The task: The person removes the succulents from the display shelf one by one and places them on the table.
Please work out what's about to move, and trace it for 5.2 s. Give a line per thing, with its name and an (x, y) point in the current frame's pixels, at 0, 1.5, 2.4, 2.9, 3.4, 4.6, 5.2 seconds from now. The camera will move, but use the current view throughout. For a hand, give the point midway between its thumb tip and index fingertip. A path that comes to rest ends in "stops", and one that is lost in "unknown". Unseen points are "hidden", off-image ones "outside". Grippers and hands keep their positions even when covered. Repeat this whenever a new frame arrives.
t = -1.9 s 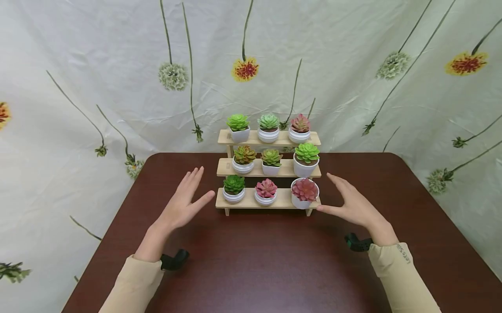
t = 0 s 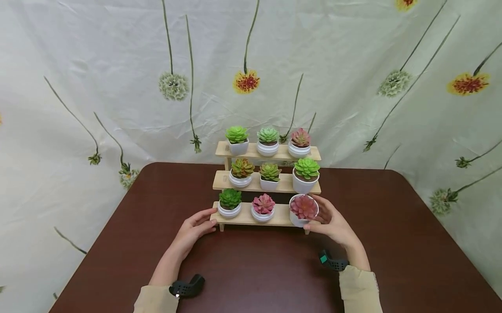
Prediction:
red succulent in tall white pot: (304, 210) (297, 213) (257, 241) (246, 247) (244, 247) stops
right hand: (298, 209) (288, 213) (249, 239) (238, 245) (235, 245) (245, 239) (264, 220)

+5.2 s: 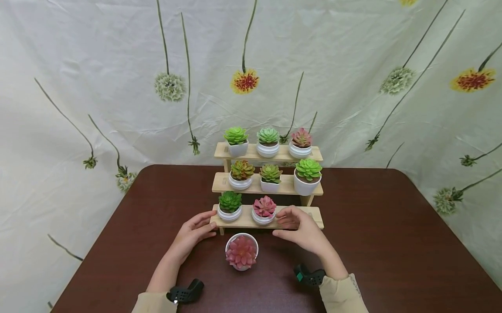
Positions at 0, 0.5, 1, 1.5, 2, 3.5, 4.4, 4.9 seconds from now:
pink succulent in small ribbed white pot: (264, 210) (264, 210) (264, 209) (265, 210) (270, 213) (326, 210) (339, 200) (334, 202)
right hand: (265, 223) (262, 214) (258, 212) (258, 210) (261, 214) (317, 213) (328, 203) (325, 204)

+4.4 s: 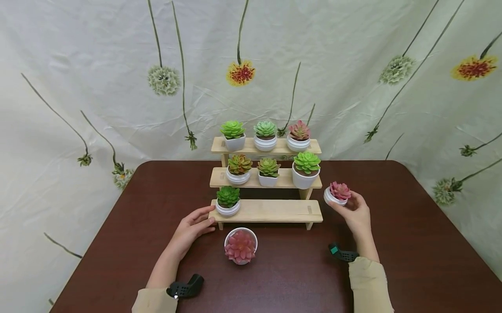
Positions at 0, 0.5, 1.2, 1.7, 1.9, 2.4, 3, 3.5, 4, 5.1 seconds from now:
right hand: (327, 196) (324, 198) (322, 199) (325, 195) (326, 197) (325, 197) (332, 183) (327, 179) (300, 183) (241, 199)

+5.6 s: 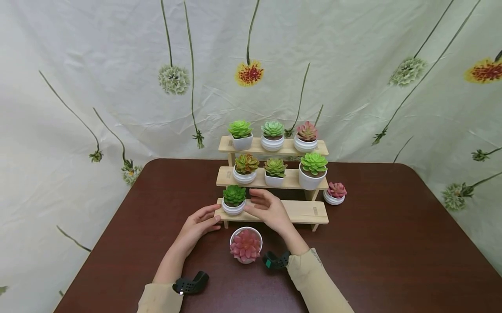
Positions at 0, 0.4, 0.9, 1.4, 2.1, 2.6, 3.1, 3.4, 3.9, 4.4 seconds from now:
dark green succulent in small ribbed white pot: (234, 200) (234, 200) (234, 199) (235, 200) (245, 199) (253, 198) (272, 199) (284, 199) (307, 200) (329, 202)
right hand: (239, 198) (234, 197) (230, 202) (229, 201) (238, 203) (246, 203) (264, 203) (275, 204) (297, 204) (317, 205)

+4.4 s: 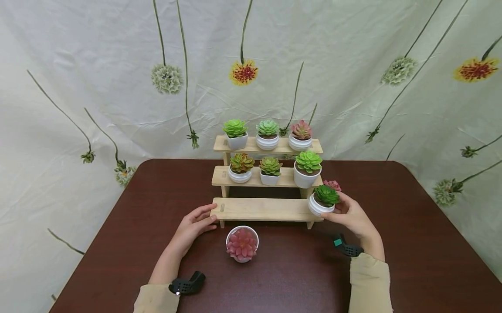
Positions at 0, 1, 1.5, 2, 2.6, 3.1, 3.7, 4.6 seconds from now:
dark green succulent in small ribbed white pot: (324, 200) (337, 208) stops
right hand: (312, 203) (325, 209) (324, 211) (323, 210) (322, 211) (325, 206) (328, 191) (311, 178)

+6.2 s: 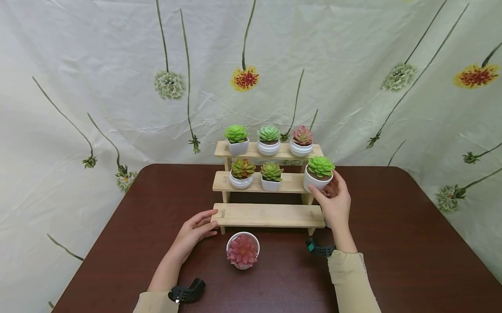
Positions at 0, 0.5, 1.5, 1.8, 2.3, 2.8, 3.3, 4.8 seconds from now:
bright green succulent in tall white pot: (319, 174) (339, 175) (362, 183) (364, 186) (364, 190) (360, 192) (357, 192) (354, 192)
right hand: (311, 177) (330, 178) (353, 186) (354, 189) (355, 194) (352, 196) (349, 197) (348, 196)

